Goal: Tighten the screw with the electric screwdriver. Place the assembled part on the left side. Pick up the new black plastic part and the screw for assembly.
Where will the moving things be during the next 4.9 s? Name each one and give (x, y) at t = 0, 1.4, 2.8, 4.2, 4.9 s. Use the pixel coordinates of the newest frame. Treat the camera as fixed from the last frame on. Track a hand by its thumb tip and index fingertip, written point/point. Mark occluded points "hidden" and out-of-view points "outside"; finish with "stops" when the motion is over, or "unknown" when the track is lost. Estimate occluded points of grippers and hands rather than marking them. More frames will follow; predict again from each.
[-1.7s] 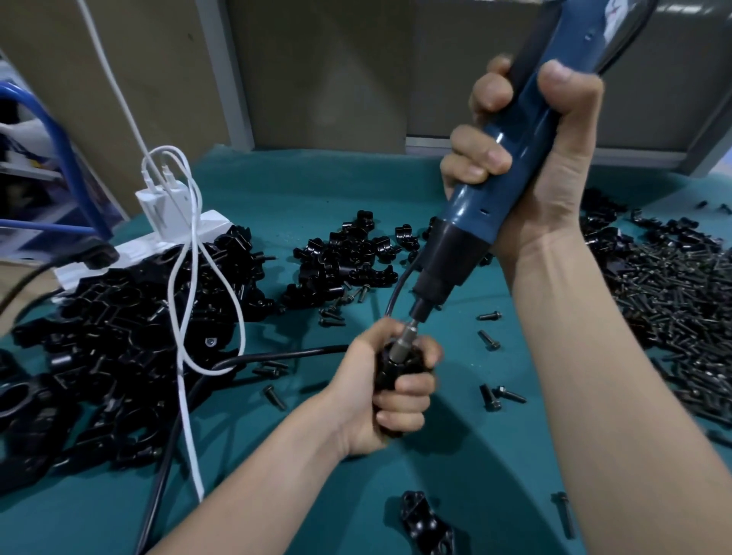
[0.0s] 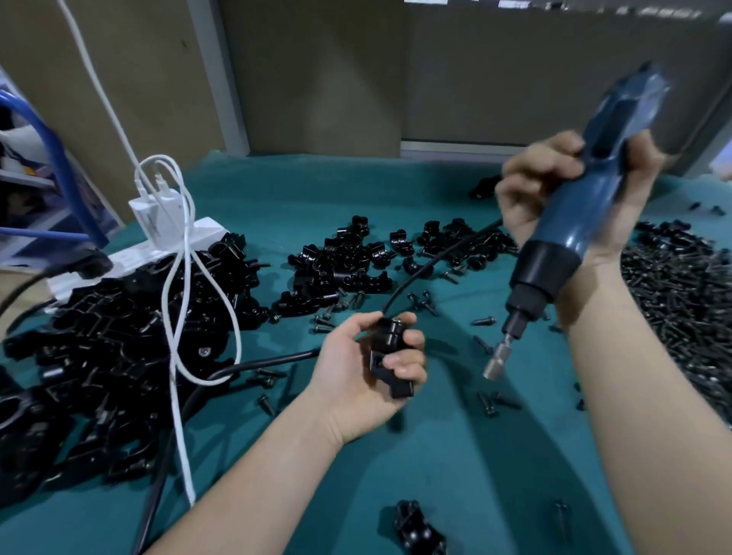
blue electric screwdriver: (572, 217) (543, 332) (514, 354) (544, 374) (544, 374)
assembled black plastic clamp: (390, 355) (78, 246) hidden hidden hidden
black plastic clamp body: hidden hidden hidden (485, 329) (513, 335)
black plastic clamp cap: hidden hidden hidden (588, 269) (536, 330)
left hand: (391, 321)/(412, 323) (116, 250)/(76, 199) (323, 250)/(329, 248) (488, 349)/(517, 328) (527, 346)/(536, 330)
right hand: (613, 124)/(561, 143) (527, 268)/(520, 283) (501, 283)/(530, 277) (588, 269)/(584, 262) (518, 313)/(525, 321)

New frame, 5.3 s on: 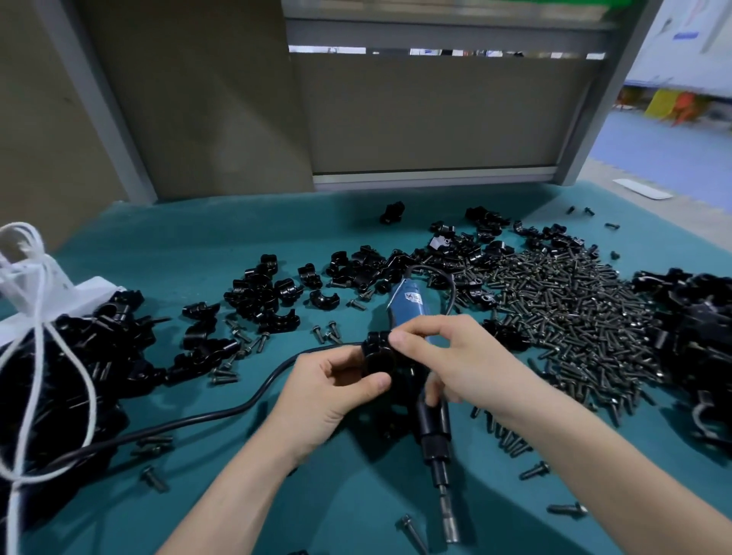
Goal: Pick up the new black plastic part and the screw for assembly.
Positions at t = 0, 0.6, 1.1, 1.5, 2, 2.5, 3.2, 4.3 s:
black plastic clamp body: (379, 358) (323, 379) (324, 378) (324, 377) (320, 376) (322, 376) (326, 379) (311, 383)
black plastic clamp cap: (399, 354) (341, 372) (338, 371) (337, 370) (334, 370) (336, 370) (334, 370) (318, 376)
dark metal screw: hidden hidden hidden hidden hidden hidden (491, 333) (302, 372)
left hand: (392, 387)/(398, 364) (328, 404)/(332, 380) (326, 403)/(325, 371) (324, 401)/(325, 372) (318, 398)/(322, 369) (321, 401)/(326, 373) stops
right hand: (388, 334)/(382, 348) (334, 393)/(330, 363) (334, 396)/(336, 373) (331, 395)/(329, 371) (332, 394)/(330, 364) (335, 392)/(334, 361) (487, 334)/(490, 335) (313, 365)/(313, 364)

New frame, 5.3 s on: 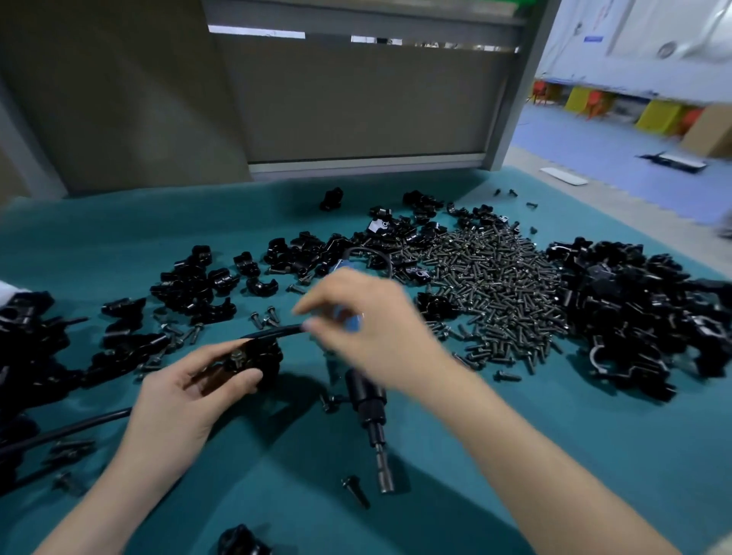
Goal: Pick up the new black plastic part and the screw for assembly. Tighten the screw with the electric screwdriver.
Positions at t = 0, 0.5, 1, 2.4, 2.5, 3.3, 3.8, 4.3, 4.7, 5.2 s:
blue electric screwdriver: (360, 352) (360, 352) (360, 352) (360, 352) (360, 352) (360, 352) (362, 329) (354, 254) (348, 248) (340, 243)
black plastic clamp body: (256, 362) (256, 360) (255, 355) (250, 349) (237, 343) (183, 371) (209, 373) (224, 381) (226, 383) (229, 386)
black plastic clamp cap: (264, 352) (265, 351) (262, 347) (257, 341) (244, 335) (190, 361) (215, 363) (230, 372) (232, 375) (234, 378)
dark metal screw: (238, 358) (236, 358) (236, 356) (228, 347) (208, 340) (175, 367) (209, 367) (236, 372) (240, 366) (242, 368)
dark metal screw: hidden (415, 343) (273, 319) (262, 323) (256, 318) (199, 350) (221, 353) hidden hidden hidden
left hand: (256, 378)/(256, 346) (256, 375)/(256, 344) (256, 376)/(256, 341) (265, 360)/(254, 325) (246, 352)/(242, 311) (231, 354)/(236, 343) (258, 361)/(251, 363) (263, 375)/(249, 386) (268, 377)/(254, 383) (265, 381)/(256, 407)
right hand: (308, 319)/(296, 314) (405, 349)/(406, 346) (274, 320)/(268, 310) (259, 322)/(260, 339) (251, 316)/(249, 331) (236, 333)/(241, 351) (335, 308)/(353, 314) (385, 208)/(345, 215) (359, 195)/(355, 199) (349, 191)/(349, 193)

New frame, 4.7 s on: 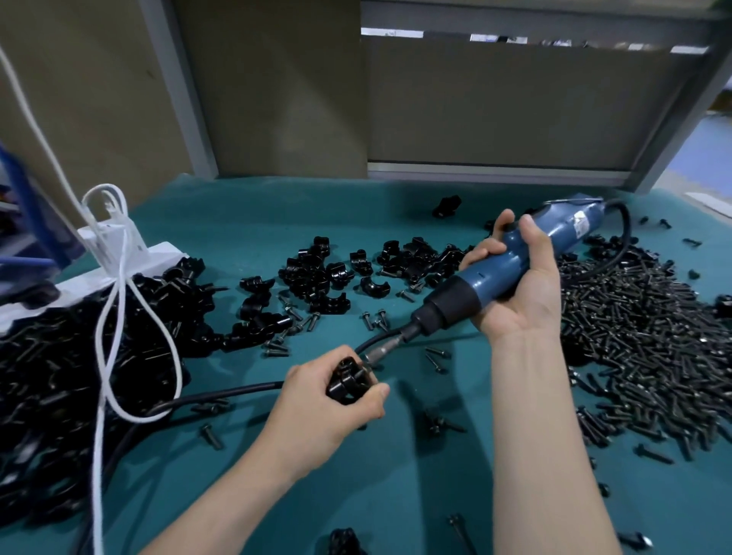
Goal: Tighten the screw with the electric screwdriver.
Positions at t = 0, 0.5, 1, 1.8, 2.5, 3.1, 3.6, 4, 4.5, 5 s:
blue electric screwdriver: (498, 272) (496, 268) (492, 268) (487, 263) (487, 264) (515, 261) (503, 263) (509, 256) (514, 248) (502, 246)
black plastic clamp body: (349, 382) (348, 385) (343, 382) (341, 382) (335, 378) (331, 403) (329, 399) (335, 397) (335, 395) (325, 386)
black plastic clamp cap: (355, 375) (354, 378) (349, 375) (347, 375) (340, 373) (344, 398) (341, 394) (345, 390) (345, 388) (335, 381)
dark metal screw: (363, 368) (362, 370) (356, 371) (352, 372) (343, 368) hidden hidden hidden hidden hidden
dark metal screw: hidden hidden hidden hidden hidden (360, 403) (353, 394) (355, 390) (355, 389) (342, 384)
left hand: (389, 387)/(373, 389) (383, 389)/(369, 411) (381, 387)/(363, 415) (379, 389)/(360, 413) (373, 380)/(370, 410) (355, 368)/(365, 388) (347, 365)/(353, 387) (354, 356)/(354, 379) (355, 341)/(362, 370) (339, 336)/(350, 371)
right hand: (512, 215)/(506, 219) (507, 211)/(506, 213) (507, 215)/(511, 215) (500, 211)/(502, 210) (511, 210)/(502, 205) (563, 215)/(541, 198) (541, 210)/(522, 196) (547, 201)/(527, 184) (548, 194)/(524, 168) (524, 189)/(508, 168)

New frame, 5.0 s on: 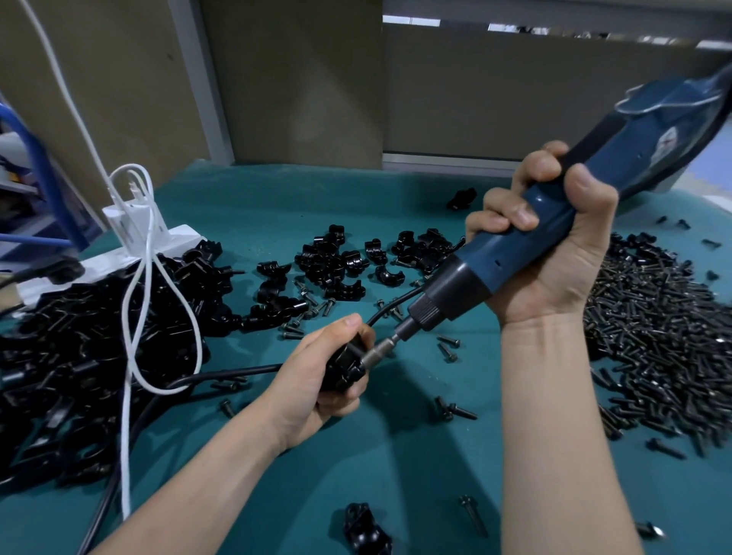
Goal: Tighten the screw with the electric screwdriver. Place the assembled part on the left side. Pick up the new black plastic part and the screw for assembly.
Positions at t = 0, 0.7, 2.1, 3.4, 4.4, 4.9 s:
blue electric screwdriver: (532, 229) (516, 236) hidden hidden (492, 323) (466, 332)
black plastic clamp body: (344, 366) (336, 358) hidden (121, 248) hidden hidden
black plastic clamp cap: (353, 362) (345, 352) hidden (127, 242) hidden hidden
left hand: (358, 318)/(369, 353) (342, 305)/(372, 337) unknown
right hand: (558, 172)/(539, 153) (551, 166)/(525, 142) unknown

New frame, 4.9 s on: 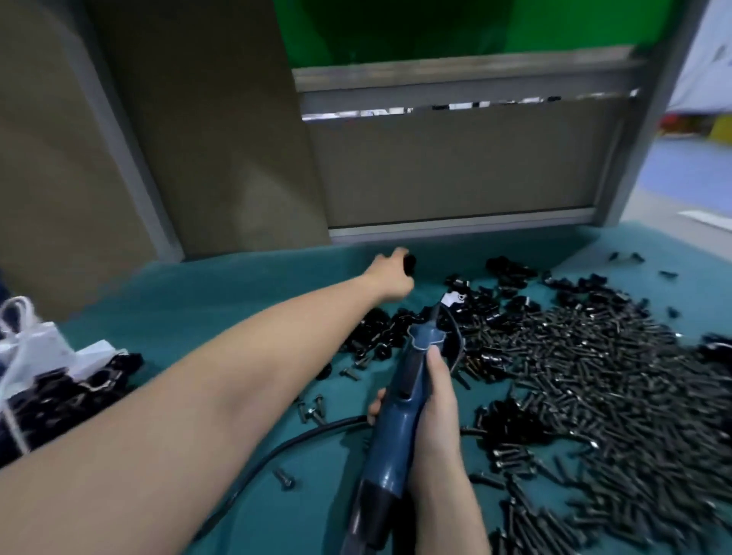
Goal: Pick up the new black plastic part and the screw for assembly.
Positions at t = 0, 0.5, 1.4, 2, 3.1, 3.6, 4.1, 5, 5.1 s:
blue electric screwdriver: (395, 433) (398, 439) (399, 451) (403, 463) stops
black plastic clamp body: (408, 266) (412, 270) (302, 422) (288, 441) (316, 437) (310, 427) (313, 424) (320, 482) (319, 483)
black plastic clamp cap: hidden hidden hidden hidden hidden hidden (501, 316) (334, 446) (334, 453)
left hand: (407, 276)/(405, 244) (407, 276)/(411, 275) (300, 425)/(312, 408) (299, 426)/(290, 429) (322, 439)/(340, 394) (314, 429)/(330, 407) (318, 433)/(329, 411) (323, 507)/(335, 450) (335, 508)/(334, 453)
right hand: (431, 340)/(405, 361) (425, 352)/(395, 371) (411, 372)/(438, 366) (494, 380)/(516, 352) (526, 369)/(501, 396) (499, 299)/(496, 291) (491, 305)/(498, 304) (310, 460)/(327, 450) (324, 464)/(335, 445)

